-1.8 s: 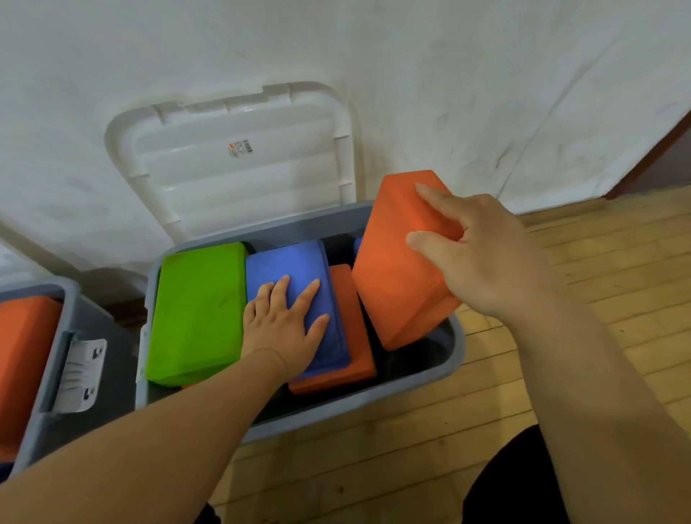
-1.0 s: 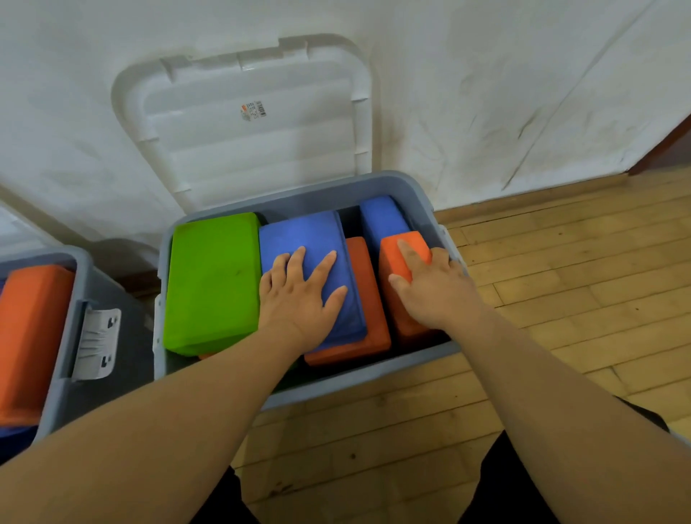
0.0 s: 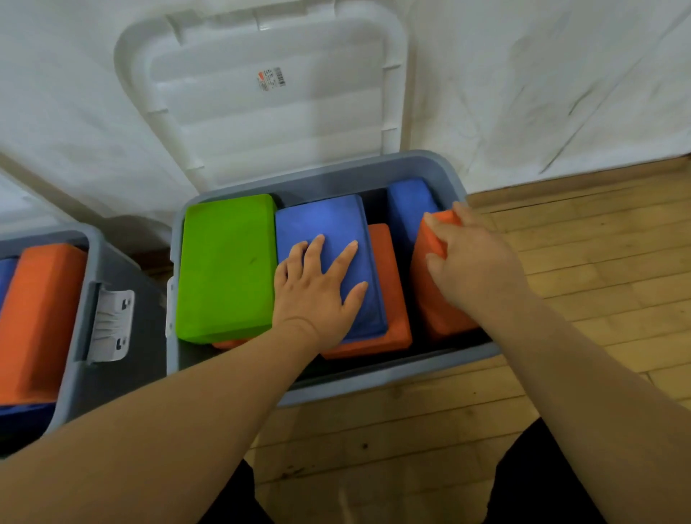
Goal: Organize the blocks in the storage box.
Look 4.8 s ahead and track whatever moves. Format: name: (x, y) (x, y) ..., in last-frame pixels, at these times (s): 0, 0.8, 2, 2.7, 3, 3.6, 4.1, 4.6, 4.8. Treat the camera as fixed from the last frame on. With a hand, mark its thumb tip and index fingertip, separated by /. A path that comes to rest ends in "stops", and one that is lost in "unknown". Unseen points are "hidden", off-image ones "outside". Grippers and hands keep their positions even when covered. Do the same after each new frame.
orange foam block: (441, 276) (427, 291) (412, 297) stops
blue foam block: (330, 267) (330, 267) (332, 267) (265, 191) (199, 259) (193, 259) (190, 269) (200, 311) (200, 311)
orange foam block: (387, 294) (387, 294) (387, 294) (387, 294) (387, 294) (345, 287) (349, 229) (227, 183) (173, 218)
left hand: (361, 282)/(349, 242) (363, 276)/(346, 242) (339, 265)/(327, 238) (258, 217)/(215, 151) (238, 250)/(217, 211) (251, 241)/(232, 207) (262, 244)/(236, 184) (226, 168)/(194, 94) (212, 195)/(180, 160)
right hand: (432, 255)/(427, 215) (405, 250)/(412, 220) (347, 243)/(350, 231) (297, 175)/(335, 107) (302, 246)/(316, 209) (346, 257)/(373, 201) (367, 199)/(391, 131) (288, 158)/(296, 109) (236, 187)/(271, 133)

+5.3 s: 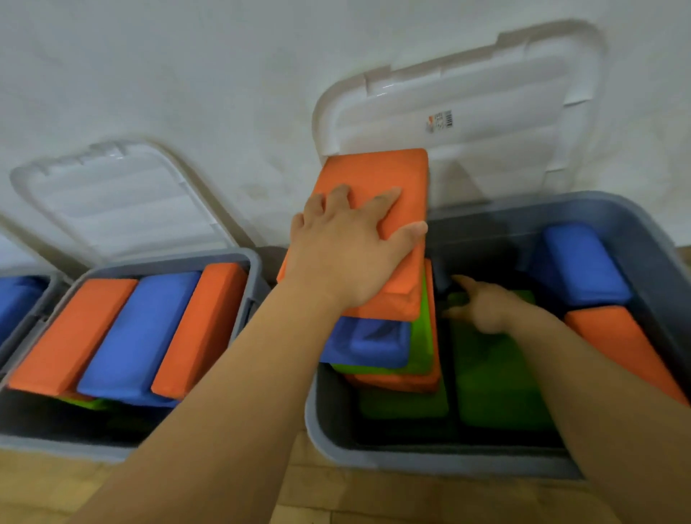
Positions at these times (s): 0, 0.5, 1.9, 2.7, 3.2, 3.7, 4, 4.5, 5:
orange foam block: (365, 232) (352, 241) (372, 277) stops
green foam block: (497, 365) (506, 368) outside (416, 134) (407, 133) (407, 138) (392, 137) (364, 132) (369, 142)
blue foam block: hidden hidden (522, 364) (522, 364) (507, 366) (510, 369) (515, 349) (546, 340) (554, 366)
left hand: (417, 222)/(394, 185) (406, 226)/(383, 190) (655, 38)/outside (493, 191)/(481, 119) (498, 213)/(482, 121) (497, 208)/(482, 118) (498, 209)/(479, 117) (503, 200)/(484, 109) (502, 203)/(480, 115)
right hand: (439, 310)/(455, 277) (474, 320)/(455, 267) outside (481, 299)/(489, 253) (466, 332)/(475, 283) (462, 341)/(466, 291) (491, 331)/(472, 292) (518, 295)/(532, 245) (530, 353)/(555, 305)

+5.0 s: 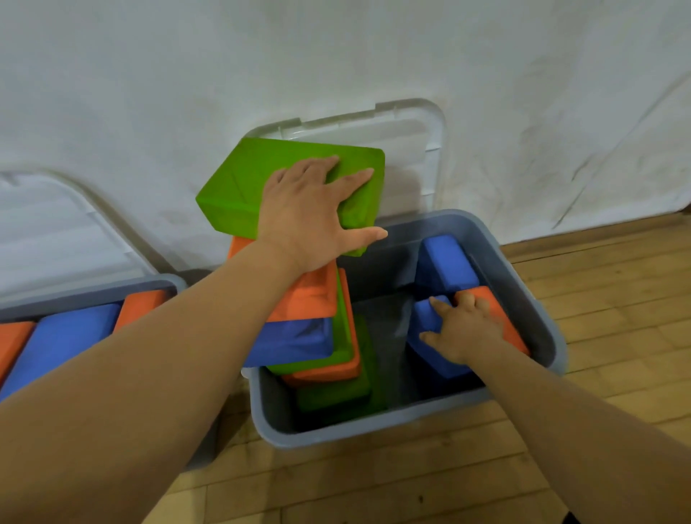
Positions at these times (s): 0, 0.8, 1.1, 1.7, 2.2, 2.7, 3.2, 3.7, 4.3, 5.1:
blue foam block: (292, 339) (292, 339) (292, 339) (292, 339) (292, 339) (292, 339) (292, 339) (292, 339) (283, 302) (280, 303)
orange foam block: (300, 290) (300, 290) (284, 269) (284, 253) (281, 255) (279, 255) (280, 254) (280, 259) (403, 249) (420, 258)
green foam block: (294, 192) (303, 199) (346, 176) (408, 242) (393, 311) (388, 345) (404, 351) stops
blue foam block: (435, 337) (438, 356) stops
left hand: (385, 230)/(368, 167) (348, 261)/(321, 190) (333, 260)/(288, 182) (338, 256)/(322, 223) (330, 255)/(315, 224) (328, 254)/(314, 224) (316, 254)/(313, 226) (273, 276)/(236, 251) (324, 315)/(310, 281) (321, 316)/(305, 282)
right hand: (421, 331)/(435, 295) (357, 199)/(366, 175) (388, 181)/(417, 146) (429, 239)/(457, 194) (374, 308)/(388, 264) (372, 361)/(378, 321) (380, 319)/(387, 285) (297, 272)/(316, 229) (409, 263)/(433, 203) (425, 265)/(445, 232)

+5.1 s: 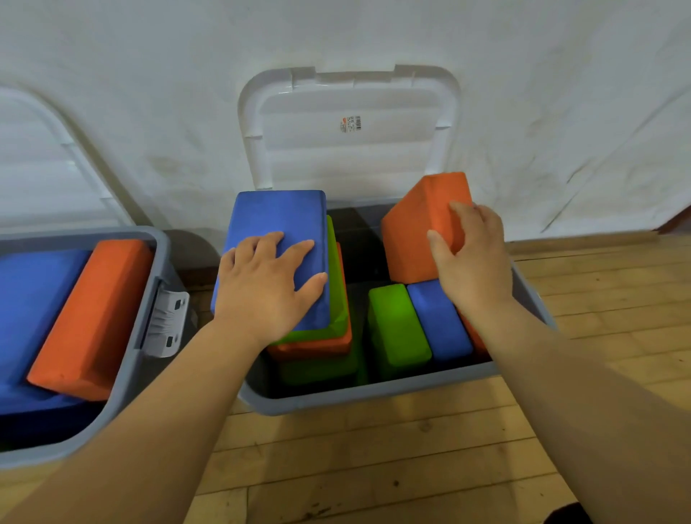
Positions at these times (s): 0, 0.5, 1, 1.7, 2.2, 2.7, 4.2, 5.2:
blue foam block: (275, 257) (278, 255) (275, 248) (266, 250) (303, 248) (381, 237) (376, 231) (369, 254)
orange foam block: (426, 227) (414, 215) (398, 254) (385, 248) (374, 251) stops
green foam block: (335, 297) (335, 297) (335, 297) (335, 297) (335, 297) (298, 277) (297, 272) (293, 273)
left hand: (321, 271)/(304, 239) (324, 268)/(308, 238) (320, 262)/(304, 234) (302, 265)/(292, 236) (305, 266)/(276, 235) (314, 321)/(304, 282) (311, 305)/(302, 277) (305, 297)/(278, 265)
right hand: (434, 231)/(456, 200) (407, 231)/(425, 196) (403, 268)/(415, 249) (370, 275)/(393, 246) (320, 273)/(325, 224) (391, 267)/(407, 218) (361, 236)/(380, 186) (339, 278)/(350, 241)

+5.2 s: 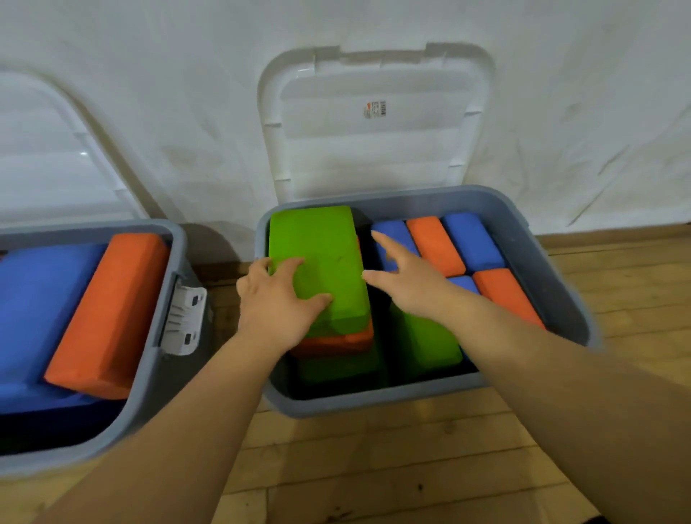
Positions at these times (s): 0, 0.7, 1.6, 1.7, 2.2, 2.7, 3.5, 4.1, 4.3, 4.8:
green foam block: (317, 268) (473, 252) (487, 325) stops
orange foam block: (337, 342) (337, 342) (328, 294) (327, 294) (334, 239) (490, 242) (465, 253) stops
green foam block: (339, 366) (339, 366) (339, 366) (339, 366) (339, 366) (339, 366) (326, 327) (327, 314) (283, 229) (211, 244)
green foam block: hidden hidden hidden hidden hidden hidden hidden hidden (319, 360) (340, 341)
left hand: (329, 294)/(300, 260) (435, 309)/(424, 264) (309, 336)/(292, 284) (307, 341)/(293, 287) (328, 288)/(301, 243) (462, 297)/(449, 239) (289, 338)/(273, 298) (295, 325)/(260, 275) (280, 282)/(233, 222) (229, 286)/(174, 241)
right hand: (364, 274)/(374, 235) (469, 259)/(499, 217) (340, 333)/(355, 283) (338, 330)/(356, 284) (366, 266)/(376, 216) (496, 258)/(510, 223) (329, 344)/(342, 294) (343, 312)/(346, 261) (316, 260)/(330, 202) (328, 314)/(344, 284)

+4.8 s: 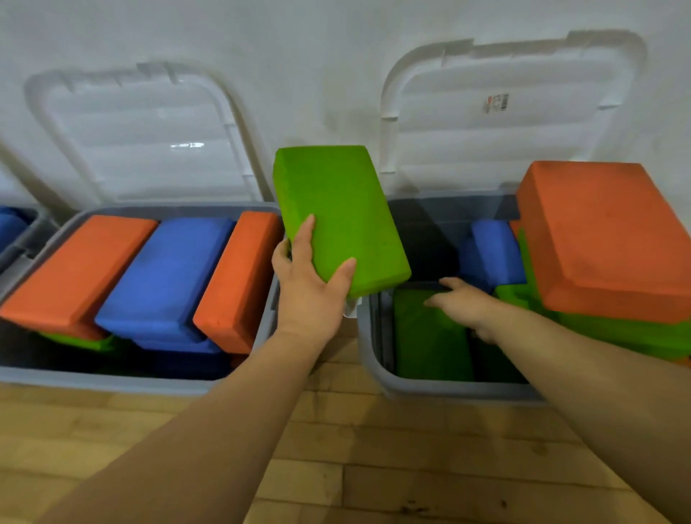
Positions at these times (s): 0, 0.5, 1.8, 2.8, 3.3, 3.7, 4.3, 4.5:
green foam block: (341, 219) (337, 221) (488, 186) (489, 249) (406, 259) (399, 261) (415, 282) (417, 278)
green foam block: (430, 335) (415, 330) outside (601, 127) (485, 228) (472, 318) (497, 295) (497, 295)
left hand: (349, 261)/(307, 215) (350, 257)/(307, 214) (443, 204)/(413, 167) (447, 213)/(423, 193) (394, 214)/(370, 196) (387, 208)/(365, 192) (400, 210)/(382, 214) (418, 195)/(379, 206)
right hand: (423, 305)/(438, 279) (425, 345)/(439, 298) outside (614, 191)/(675, 104) (485, 214)/(506, 154) (457, 308)/(466, 285) (416, 331)/(423, 241) (407, 328)/(422, 237)

